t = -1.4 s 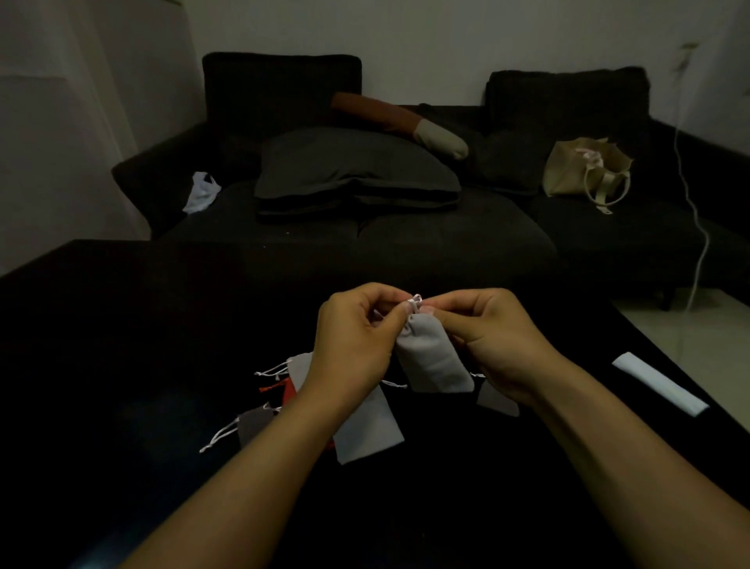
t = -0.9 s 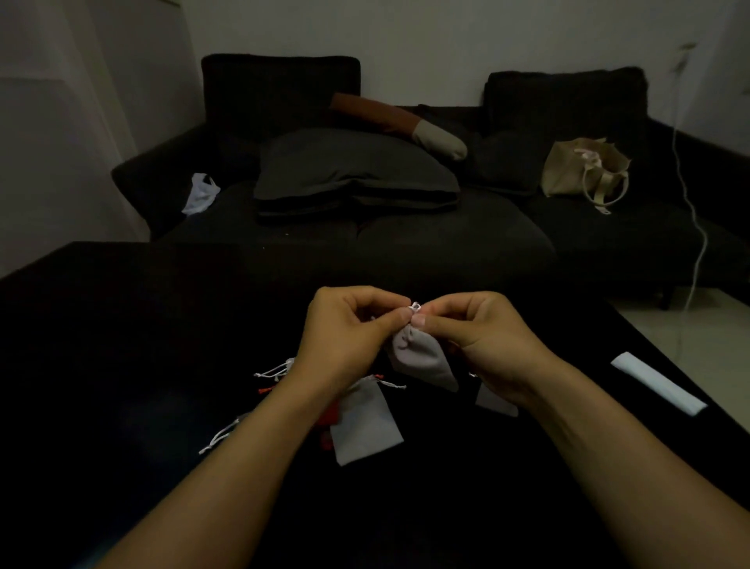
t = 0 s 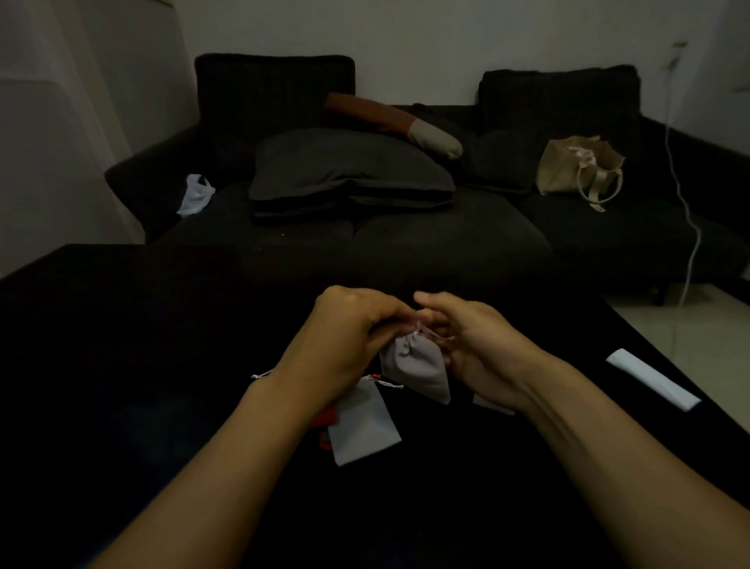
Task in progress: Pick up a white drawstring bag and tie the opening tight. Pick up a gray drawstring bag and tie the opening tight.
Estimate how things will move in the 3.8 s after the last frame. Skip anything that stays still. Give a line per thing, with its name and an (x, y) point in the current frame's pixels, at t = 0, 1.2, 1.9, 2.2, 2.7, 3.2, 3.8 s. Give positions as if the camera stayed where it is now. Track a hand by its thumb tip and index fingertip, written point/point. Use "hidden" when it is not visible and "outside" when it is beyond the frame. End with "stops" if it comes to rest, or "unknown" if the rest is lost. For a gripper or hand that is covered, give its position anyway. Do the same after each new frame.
white drawstring bag: (417, 365) (433, 348) (449, 353) (442, 326) (469, 395) (494, 413) (494, 413)
small light gray and red drawstring bags stacked together: (325, 414) (325, 414) (325, 414) (325, 414) (325, 414) (325, 414) (293, 396)
left hand: (406, 322)/(419, 310) (396, 310)/(398, 304) (407, 315)/(414, 312) (404, 299)/(410, 295) (400, 358)/(406, 330) (339, 418)/(331, 359) (271, 451)/(267, 378)
right hand: (412, 305)/(399, 326) (428, 300)/(416, 315) (431, 311)/(425, 313) (441, 298)/(435, 297) (453, 362)/(450, 359) (370, 371)/(369, 366) (307, 415)/(303, 375)

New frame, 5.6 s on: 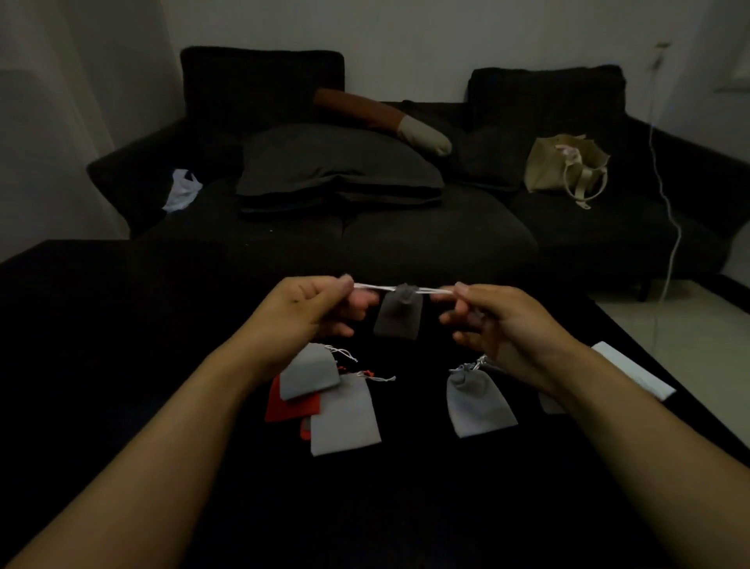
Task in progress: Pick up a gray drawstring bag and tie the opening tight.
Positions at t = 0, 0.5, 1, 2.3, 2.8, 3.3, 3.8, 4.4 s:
small dark gray drawstring bag: (400, 313) (384, 307) (374, 326) (393, 369) (390, 342) (395, 357) (399, 350) (373, 345)
left hand: (347, 279)/(365, 307) (336, 248)/(344, 276) (369, 276)/(371, 257) (390, 306)/(401, 331) (383, 296)/(393, 299) (381, 314)/(388, 308) (380, 314)/(382, 294) (371, 303)/(382, 286)
right hand: (455, 287)/(439, 309) (432, 258)/(445, 286) (405, 286)/(400, 264) (406, 298)/(396, 302) (398, 310)/(397, 309) (393, 325)/(397, 319) (392, 322)/(391, 318) (386, 322)/(386, 287)

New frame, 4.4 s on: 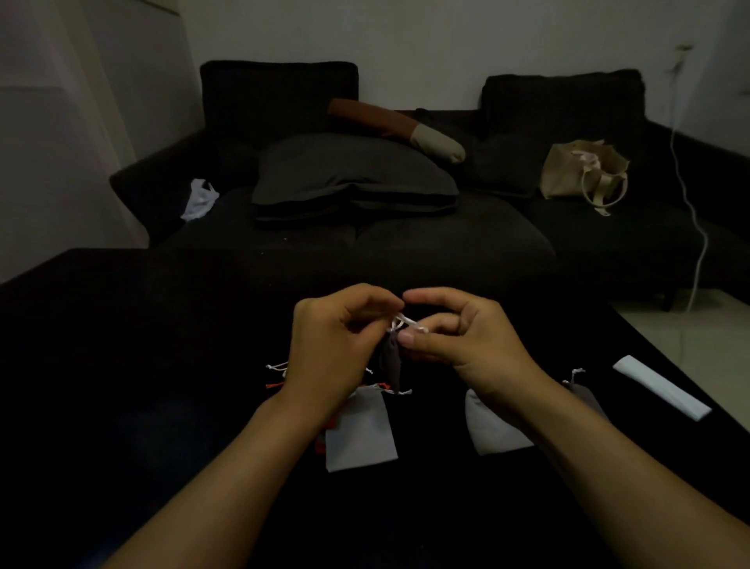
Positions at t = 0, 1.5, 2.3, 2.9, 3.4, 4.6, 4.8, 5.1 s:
small dark gray drawstring bag: (393, 361) (417, 336) (415, 325) (419, 370) (401, 365) (393, 378) (404, 377) (407, 373)
left hand: (389, 316)/(400, 299) (379, 284)/(392, 279) (368, 270)/(383, 288) (413, 361)/(414, 347) (413, 332)/(425, 348) (407, 336)/(418, 333) (411, 333)/(424, 329) (412, 327)/(416, 317)
right hand: (404, 336)/(404, 299) (440, 286)/(442, 309) (450, 285)/(470, 308) (425, 357)/(429, 365) (418, 353)/(420, 364) (421, 333)/(418, 331) (423, 323)/(422, 328) (428, 318)/(421, 312)

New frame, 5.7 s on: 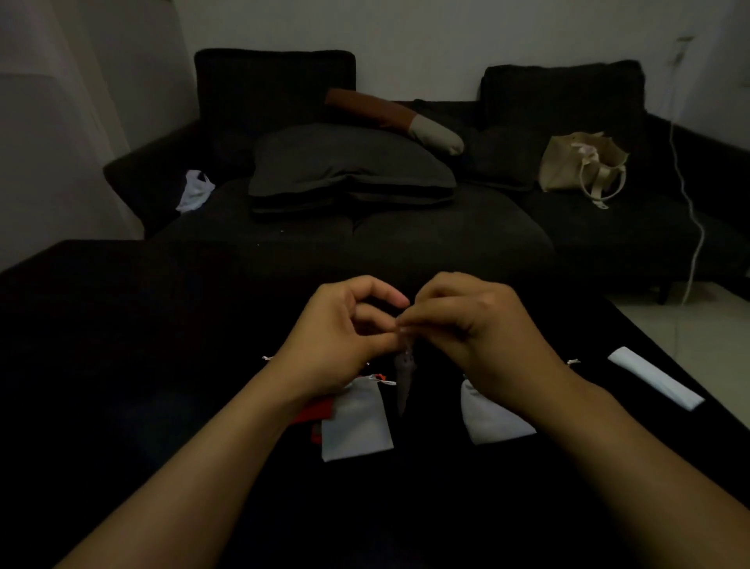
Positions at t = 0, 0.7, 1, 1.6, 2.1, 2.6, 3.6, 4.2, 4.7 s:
small dark gray drawstring bag: (404, 374) (418, 357) (410, 354) (415, 354) (421, 360) (413, 352) (462, 421) (464, 417) (466, 414)
small light gray and red drawstring bags stacked together: (318, 407) (318, 407) (318, 407) (318, 407) (318, 407) (318, 407) (305, 385) (331, 365) (292, 328)
large flat light gray drawstring bag: (356, 420) (356, 420) (356, 420) (356, 420) (356, 420) (356, 420) (356, 420) (347, 422) (344, 433)
left hand: (406, 341)/(407, 305) (410, 316)/(420, 301) (406, 310)/(411, 301) (406, 312)/(415, 299) (414, 320)/(429, 303) (406, 311)/(419, 309) (380, 403)/(360, 349) (333, 387)/(332, 365) (272, 330)/(285, 334)
right hand: (409, 332)/(396, 320) (425, 313)/(416, 316) (415, 321)/(407, 315) (422, 311)/(404, 323) (421, 311)/(418, 322) (419, 307)/(413, 317) (443, 411)/(467, 409) (366, 407)/(370, 383) (324, 391)/(336, 351)

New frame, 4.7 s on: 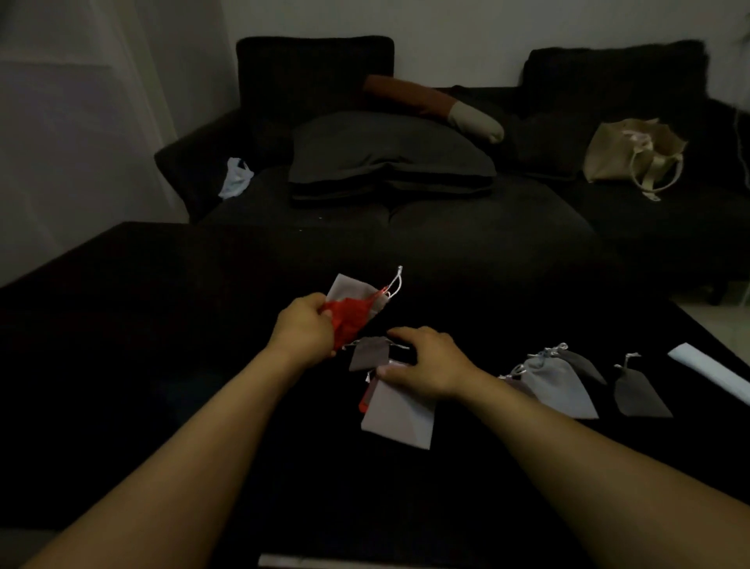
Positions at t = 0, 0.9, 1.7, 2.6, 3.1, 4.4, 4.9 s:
small dark gray drawstring bag: (370, 353) (452, 294) (495, 337) (459, 290) (467, 261) (459, 329) (476, 344)
small light gray and red drawstring bags stacked together: (352, 307) (333, 345) stops
left hand: (328, 309)/(340, 314) (467, 357)/(465, 332) (475, 314)/(474, 342) (394, 251)/(421, 253) (410, 241)/(429, 268) (465, 259)/(484, 267) (452, 270)/(478, 287)
right hand: (377, 371)/(386, 333) (455, 301)/(445, 289) (502, 292)/(488, 293) (502, 263)/(494, 262) (499, 261)/(484, 265) (496, 263)/(483, 268) (497, 266)/(481, 273)

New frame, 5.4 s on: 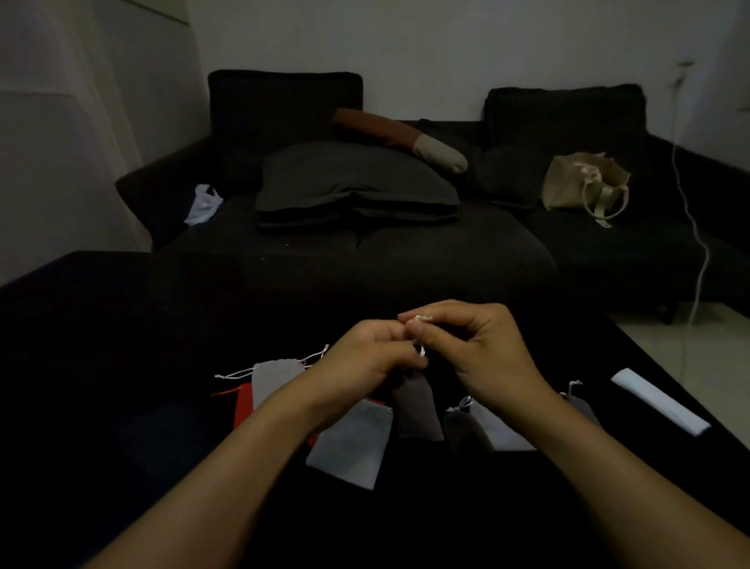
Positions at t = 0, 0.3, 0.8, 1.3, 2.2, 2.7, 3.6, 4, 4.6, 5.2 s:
small dark gray drawstring bag: (416, 406) (433, 393) (412, 379) (414, 400) (410, 387) (403, 358) (392, 346) (402, 365) (396, 381) (397, 371)
left hand: (426, 352)/(437, 354) (415, 322)/(440, 351) (403, 320)/(420, 328) (406, 338)/(410, 326) (405, 320)/(408, 309) (403, 317)/(410, 311) (360, 292)/(378, 296) (384, 316)/(408, 319) (401, 335)/(405, 352) (398, 330)/(410, 334)
right hand: (413, 326)/(404, 317) (423, 323)/(412, 321) (421, 333)/(411, 338) (406, 359)/(412, 345) (409, 337)/(404, 339) (418, 335)/(407, 334) (428, 309)/(448, 317) (416, 346)/(420, 349) (418, 348)/(410, 347) (421, 337)/(411, 316)

